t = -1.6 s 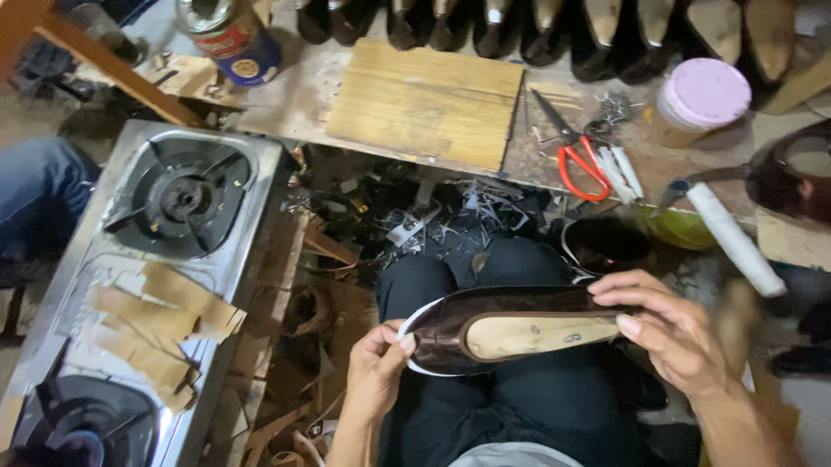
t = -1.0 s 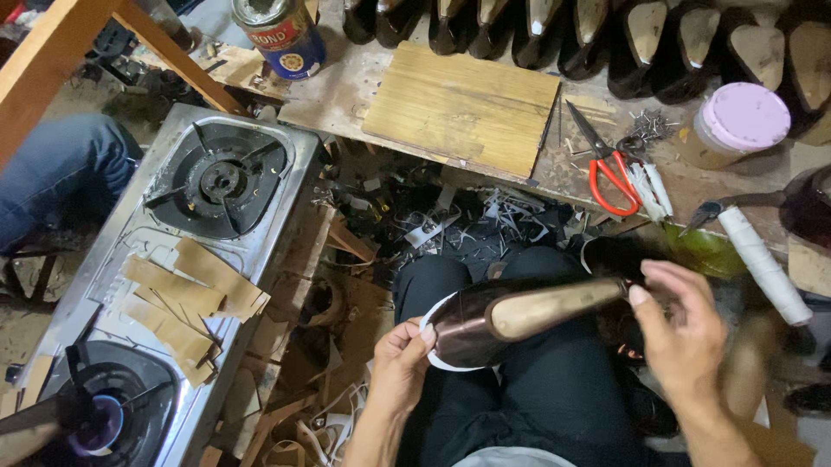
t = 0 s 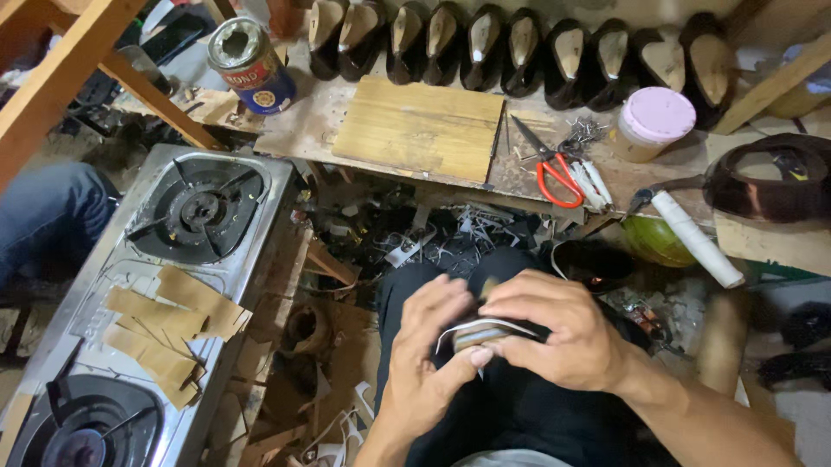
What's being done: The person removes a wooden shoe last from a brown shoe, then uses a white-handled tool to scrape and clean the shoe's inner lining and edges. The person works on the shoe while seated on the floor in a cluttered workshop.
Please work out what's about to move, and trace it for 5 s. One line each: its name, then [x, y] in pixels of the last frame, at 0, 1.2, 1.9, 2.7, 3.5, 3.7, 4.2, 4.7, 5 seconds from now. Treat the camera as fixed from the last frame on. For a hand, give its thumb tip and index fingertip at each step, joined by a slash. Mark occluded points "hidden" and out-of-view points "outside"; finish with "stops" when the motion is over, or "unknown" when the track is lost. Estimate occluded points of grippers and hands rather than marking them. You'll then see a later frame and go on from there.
brown shoe on wooden last: [491, 332] [470, 353] [538, 399] [562, 433] [513, 378] [507, 376] [504, 375] [503, 380] [508, 384]
pincers with white-wrapped handles: [587, 179] [595, 174] [610, 420] [619, 423] [547, 356] [540, 349] [541, 348] [542, 354] [549, 360]
left hand: [472, 354]/[460, 307] [460, 329]/[457, 311] [541, 407]/[531, 369] [561, 440]/[557, 395] [501, 357]/[512, 325] [493, 347]/[505, 319] [494, 348]/[506, 314] [495, 342]/[510, 316] [496, 355]/[511, 322]
right hand: [501, 343]/[493, 312] [588, 146]/[599, 143] [623, 423]/[618, 426] [635, 443]/[646, 448] [550, 375]/[550, 361] [542, 368]/[545, 357] [537, 365]/[549, 357] [539, 371]/[546, 360] [558, 382]/[571, 380]

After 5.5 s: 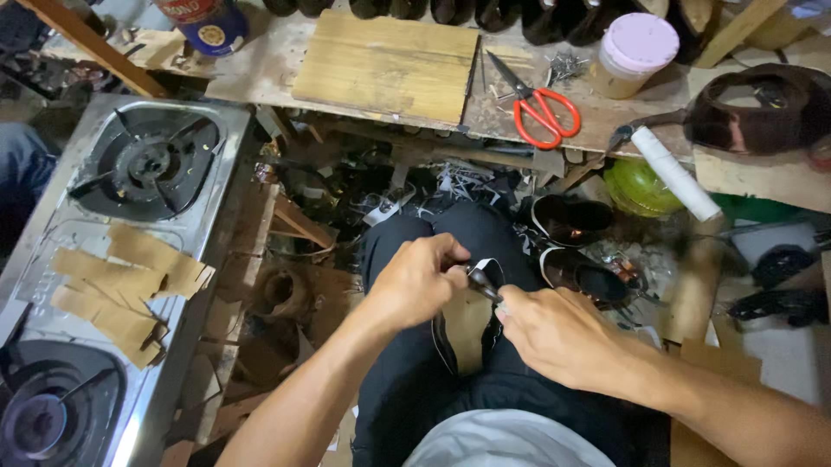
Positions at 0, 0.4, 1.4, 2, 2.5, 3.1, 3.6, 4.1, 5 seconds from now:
brown shoe on wooden last: [467, 319] [468, 318] [462, 310] [445, 304] [467, 298] [454, 303] [415, 293] [446, 329] [459, 270]
pincers with white-wrapped handles: [495, 296] [521, 319] [486, 299] [529, 390] hidden hidden hidden hidden hidden
left hand: [458, 279]/[461, 265] [458, 284]/[462, 259] [444, 290]/[452, 244] [427, 273]/[423, 239] [395, 248]/[397, 210] [376, 247]/[377, 232] [377, 285]/[392, 262] [407, 340]/[413, 322] [428, 300]/[440, 298]
right hand: [503, 321]/[517, 315] [508, 316]/[514, 332] [481, 307]/[491, 307] [529, 387]/[533, 374] [533, 304]/[507, 303] [527, 301]/[500, 299] [482, 338]/[479, 293] [493, 309]/[483, 299] [481, 259]/[468, 258]

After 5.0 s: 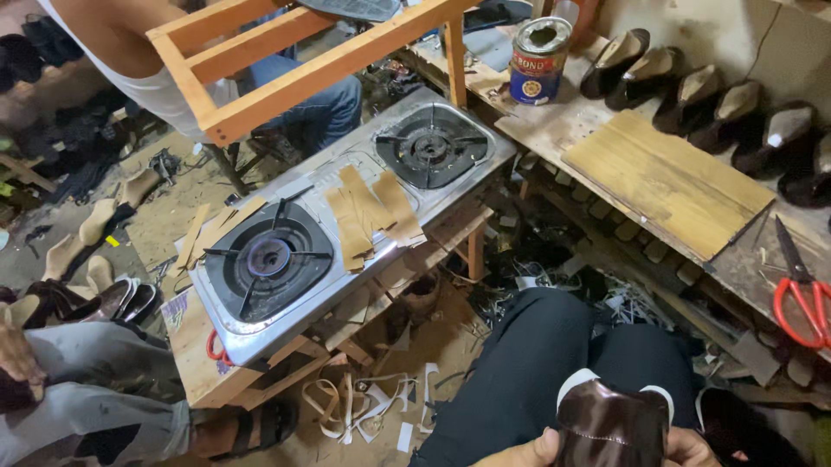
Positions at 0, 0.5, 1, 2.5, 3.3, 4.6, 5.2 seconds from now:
brown shoe on wooden last: [614, 425] [671, 411] [616, 385] [605, 410] [607, 402] [670, 388] [633, 394]
left hand: [583, 433]/[591, 440] [638, 447]/[612, 408] [640, 439]/[648, 396] [638, 455]/[653, 428] [637, 454]/[646, 423] [613, 377]/[602, 341] [552, 421]/[561, 396]

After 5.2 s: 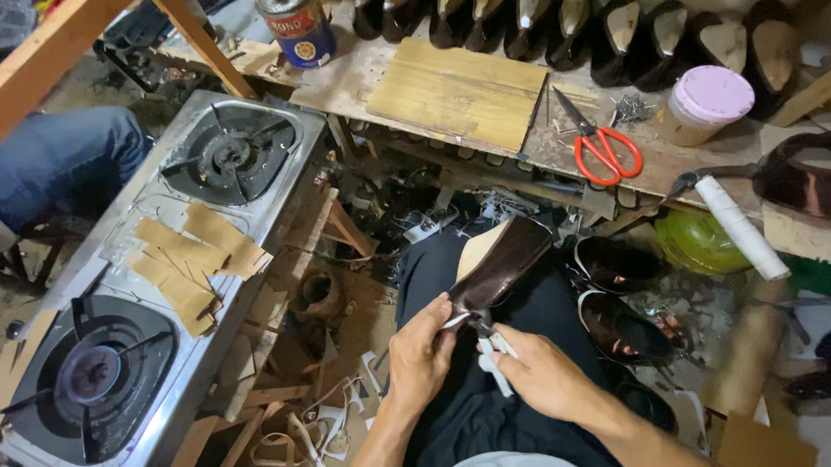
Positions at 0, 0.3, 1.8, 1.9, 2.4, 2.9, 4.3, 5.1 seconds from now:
brown shoe on wooden last: [497, 269] [504, 270] [491, 260] [491, 262] [461, 304] [504, 352] [538, 346] [541, 348]
pincers with white-wrapped handles: [493, 348] [503, 347] [492, 318] [513, 327] [588, 305] [645, 369] [590, 329] [587, 307]
left hand: [450, 328]/[446, 305] [454, 331]/[454, 309] [444, 298]/[443, 267] [444, 302]/[443, 268] [423, 307]/[412, 258] [510, 334]/[498, 285] [545, 310]/[532, 268] [548, 302]/[535, 267]
right hand: [493, 353]/[479, 338] [500, 355]/[491, 319] [484, 319]/[495, 319] [489, 322]/[494, 314] [574, 305]/[559, 309] [588, 351]/[574, 333] [583, 331]/[577, 326] [599, 326]/[568, 289]

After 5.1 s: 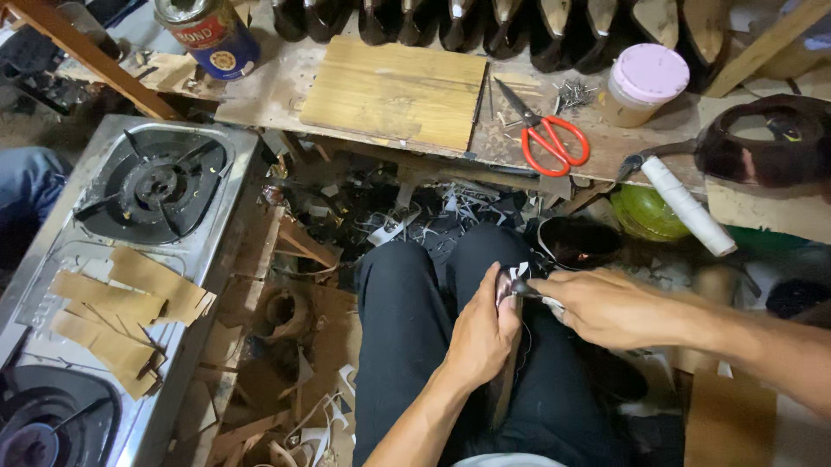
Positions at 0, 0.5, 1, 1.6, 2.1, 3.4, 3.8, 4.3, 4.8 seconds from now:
brown shoe on wooden last: [506, 348] [499, 346] [498, 349] [496, 350] [505, 352] [505, 360] [499, 364] [510, 376] [499, 372]
pincers with white-wrapped handles: [547, 300] [540, 305] [539, 305] [536, 310] [542, 312] [538, 334] [520, 343] [552, 346] [531, 349]
left hand: [508, 301]/[493, 265] [498, 293]/[489, 265] [497, 296]/[494, 264] [498, 293]/[499, 264] [503, 298]/[502, 268] [506, 307]/[502, 274] [492, 314]/[494, 285] [505, 332]/[496, 294] [492, 338]/[482, 288]
right hand: [560, 318]/[527, 283] [550, 319]/[520, 277] [555, 317]/[523, 273] [560, 328]/[531, 278] [557, 329]/[539, 288] [551, 349]/[542, 305] [524, 362]/[525, 311] [562, 362]/[549, 353] [537, 358]/[531, 327]

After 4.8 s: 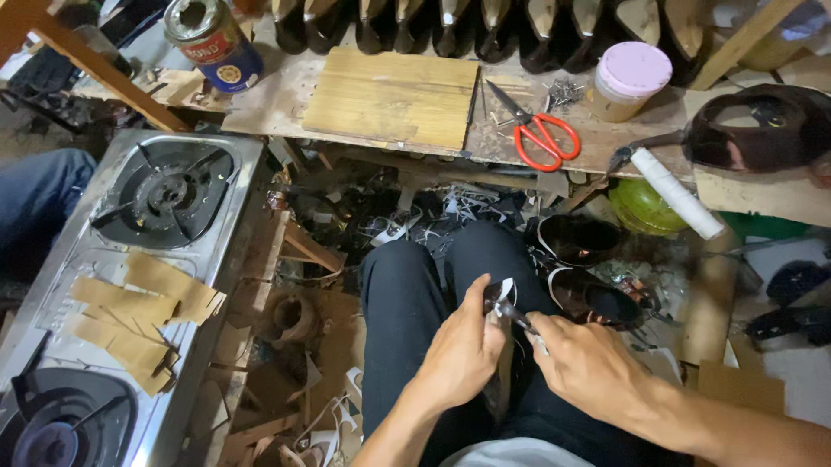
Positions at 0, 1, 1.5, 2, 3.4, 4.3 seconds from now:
brown shoe on wooden last: [500, 357] [492, 350] [478, 347] [487, 338] [470, 334] [471, 335]
pincers with white-wrapped handles: [531, 335] [514, 327] [598, 247] hidden [550, 331] hidden
hammer with white-wrapped handle: [670, 189] [670, 189] [670, 189] [644, 185] [604, 296] [559, 328]
left hand: [492, 323]/[481, 277] [475, 289]/[476, 278] [454, 283]/[450, 261] [468, 274]/[462, 251] [417, 252]/[468, 253] [407, 254]/[466, 250]
right hand: [537, 343]/[530, 314] [524, 346]/[514, 305] [592, 252]/[603, 230] [617, 210]/[632, 187] [537, 305]/[534, 304] [505, 333]/[504, 304]

